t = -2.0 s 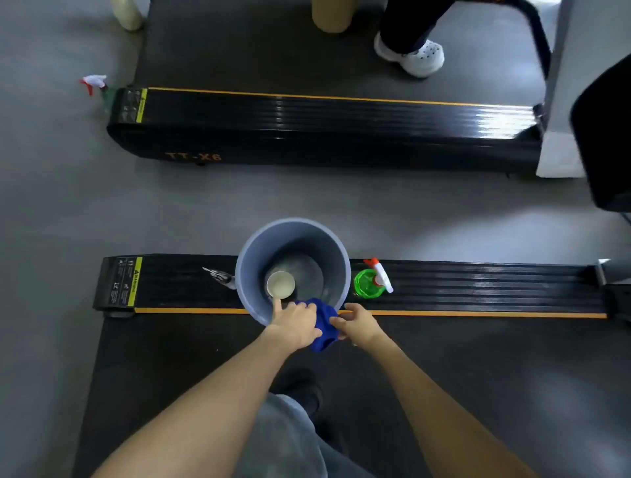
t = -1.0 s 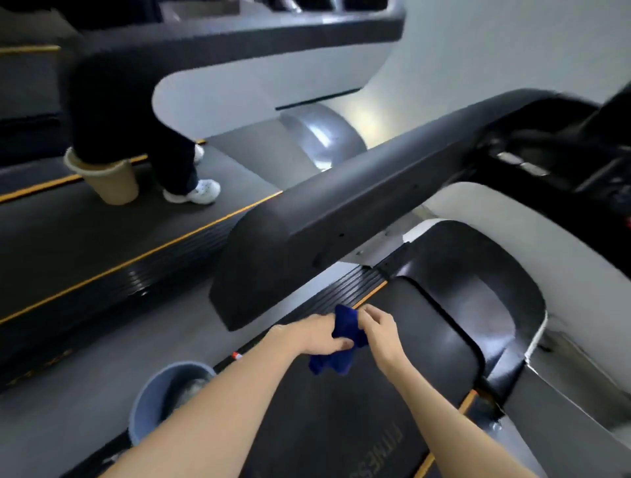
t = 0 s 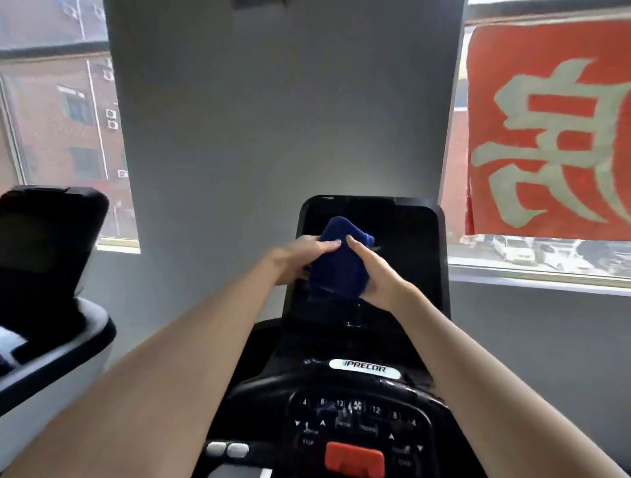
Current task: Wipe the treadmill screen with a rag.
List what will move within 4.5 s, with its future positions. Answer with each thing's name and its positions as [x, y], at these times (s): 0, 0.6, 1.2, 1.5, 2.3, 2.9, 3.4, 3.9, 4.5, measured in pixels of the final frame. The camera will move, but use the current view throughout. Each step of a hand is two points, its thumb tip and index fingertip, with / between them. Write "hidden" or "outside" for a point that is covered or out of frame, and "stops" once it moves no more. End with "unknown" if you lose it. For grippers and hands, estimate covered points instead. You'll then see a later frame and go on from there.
dark blue rag: [341, 258] [374, 223] [347, 180] [334, 185] [334, 197] [332, 199] [336, 199] [312, 203] [306, 211]
left hand: [341, 242]/[342, 248] [319, 210]/[310, 215] [309, 204]/[303, 213] [306, 218]/[304, 219] [300, 218]/[302, 218] [300, 218]/[300, 219] [302, 219]/[301, 221] [304, 233]/[295, 225] [300, 237]/[295, 234]
right hand: [345, 238]/[335, 249] [379, 208]/[381, 212] [348, 171]/[353, 167] [334, 185]/[335, 182] [328, 195]/[323, 187] [326, 200]/[318, 192] [332, 196]/[329, 190] [311, 204]/[301, 199] [304, 214]/[293, 215]

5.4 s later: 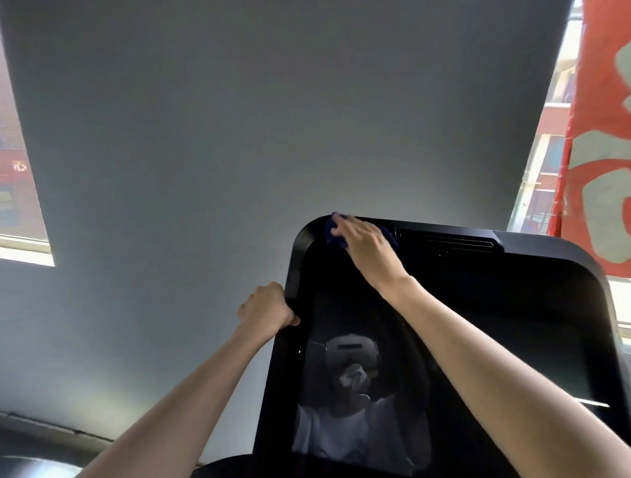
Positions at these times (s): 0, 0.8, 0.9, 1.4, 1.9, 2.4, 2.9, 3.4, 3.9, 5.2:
dark blue rag: [353, 235] [345, 274] [363, 259] [348, 253] [311, 229] [300, 246] [418, 230] [444, 230] [474, 233] [515, 240]
left hand: [297, 320]/[281, 309] [295, 318]/[281, 310] [293, 319]/[281, 310] [299, 320]/[280, 311] [296, 316]/[279, 305] [289, 314]/[281, 299] [285, 312]/[286, 305] [283, 313]/[288, 308] [287, 316]/[292, 313] [288, 322]/[291, 319]
right hand: [347, 241]/[339, 226] [337, 293]/[308, 269] [355, 273]/[334, 255] [367, 272]/[342, 242] [321, 231]/[303, 214] [302, 253]/[286, 244] [429, 230]/[409, 215] [452, 235]/[433, 216] [478, 232]/[458, 220] [525, 252]/[505, 231]

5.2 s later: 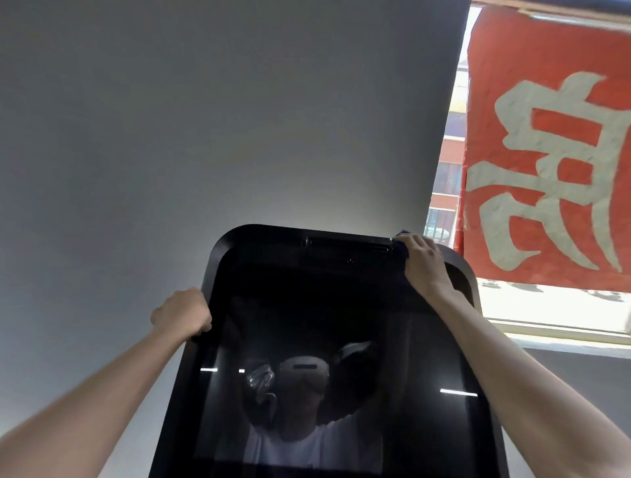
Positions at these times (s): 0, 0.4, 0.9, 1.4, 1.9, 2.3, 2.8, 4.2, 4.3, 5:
dark blue rag: [406, 246] [378, 240] [417, 245] [405, 245] [405, 243] [405, 243] [405, 244] [454, 250] [444, 253] [409, 258]
left hand: [199, 328]/[200, 325] [199, 327]/[201, 323] [197, 324]/[203, 322] [201, 326]/[200, 323] [194, 327]/[193, 318] [294, 277]/[295, 248] [374, 266]/[385, 226] [374, 266]/[389, 250] [379, 257]/[391, 246] [383, 252]/[390, 245]
right hand: [414, 256]/[399, 238] [396, 245]/[366, 235] [417, 248]/[413, 234] [406, 245]/[399, 234] [412, 246]/[402, 236] [413, 250]/[401, 233] [411, 246]/[400, 231] [459, 250]/[448, 241] [444, 254]/[437, 243] [413, 285]/[402, 259]

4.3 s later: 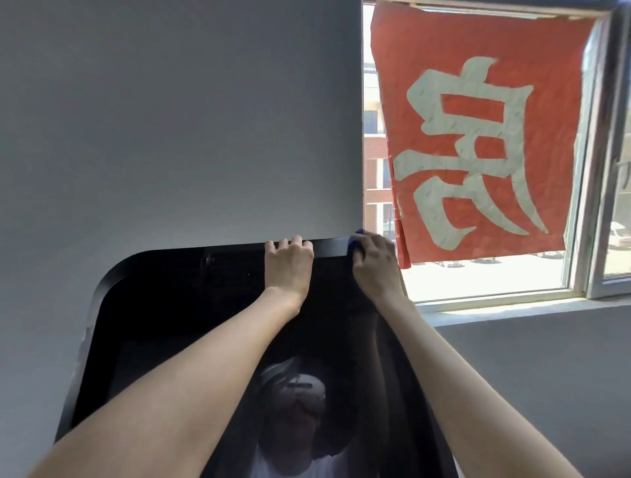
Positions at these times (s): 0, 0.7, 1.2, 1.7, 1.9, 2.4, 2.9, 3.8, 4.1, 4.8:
dark blue rag: [360, 245] [324, 257] [337, 284] [335, 243] [353, 242] [341, 246] [362, 243] [381, 260] [385, 263] [379, 303]
left hand: [291, 263]/[303, 248] [294, 256]/[302, 247] [292, 258]/[303, 247] [291, 259]/[303, 248] [291, 257]/[304, 247] [291, 269]/[299, 250] [287, 271]/[300, 258] stops
right hand: [359, 246]/[352, 237] [334, 285]/[316, 260] [361, 306]/[329, 285] [354, 252]/[329, 237] [359, 243]/[351, 229] [335, 250]/[311, 241] [374, 252]/[359, 233] [388, 269]/[386, 259] [392, 274]/[395, 249] [373, 328]/[357, 284]

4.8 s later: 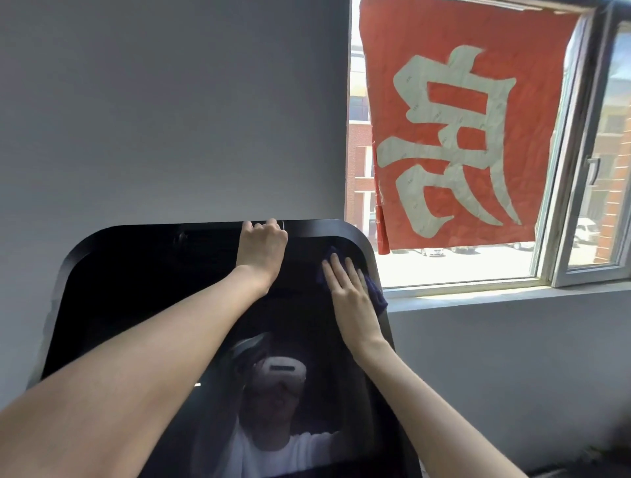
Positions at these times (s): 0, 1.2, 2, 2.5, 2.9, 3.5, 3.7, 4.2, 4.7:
dark blue rag: [351, 283] [326, 281] [250, 303] [206, 310] [182, 298] [165, 282] [142, 293] [82, 282] [39, 345]
left hand: [259, 250]/[271, 240] [207, 289]/[232, 250] [93, 336]/[113, 281] [70, 355]/[45, 296] [51, 376]/[36, 369] [62, 378]/[47, 364] [57, 376]/[38, 359] [61, 376]/[34, 372] outside
right hand: [344, 307]/[330, 265] [321, 292]/[302, 258] [242, 317]/[210, 283] [187, 317]/[159, 289] [169, 302]/[143, 269] [155, 287]/[128, 252] [130, 304]/[83, 282] [85, 288]/[78, 250] [35, 371]/[18, 348]

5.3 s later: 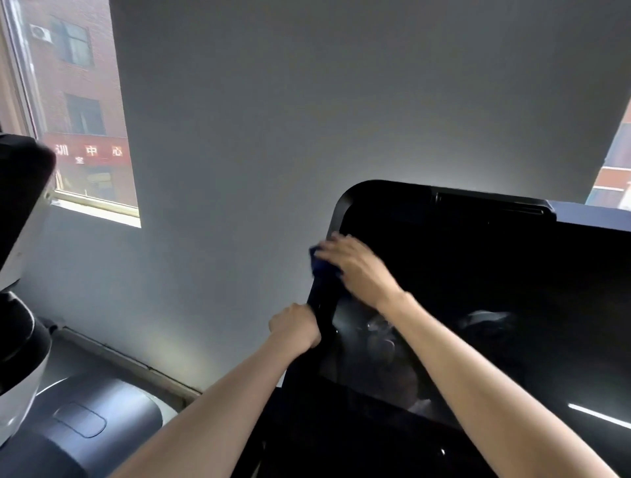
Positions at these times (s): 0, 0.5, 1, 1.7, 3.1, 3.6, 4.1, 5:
dark blue rag: [326, 262] [394, 240] [378, 262] [401, 246] [393, 256] [364, 259] [420, 271] [489, 276]
left hand: [303, 335]/[303, 317] [304, 340]/[306, 330] [298, 336]/[303, 331] [297, 339]/[300, 330] [310, 340]/[301, 336] [305, 339]/[299, 330] [305, 338]/[303, 336] [308, 340]/[299, 337]
right hand: [342, 269]/[322, 249] [408, 248]/[390, 222] [376, 282]/[374, 259] [404, 261]/[399, 237] [377, 254]/[368, 226] [365, 272]/[345, 246] [436, 297]/[418, 268] [491, 290]/[476, 256]

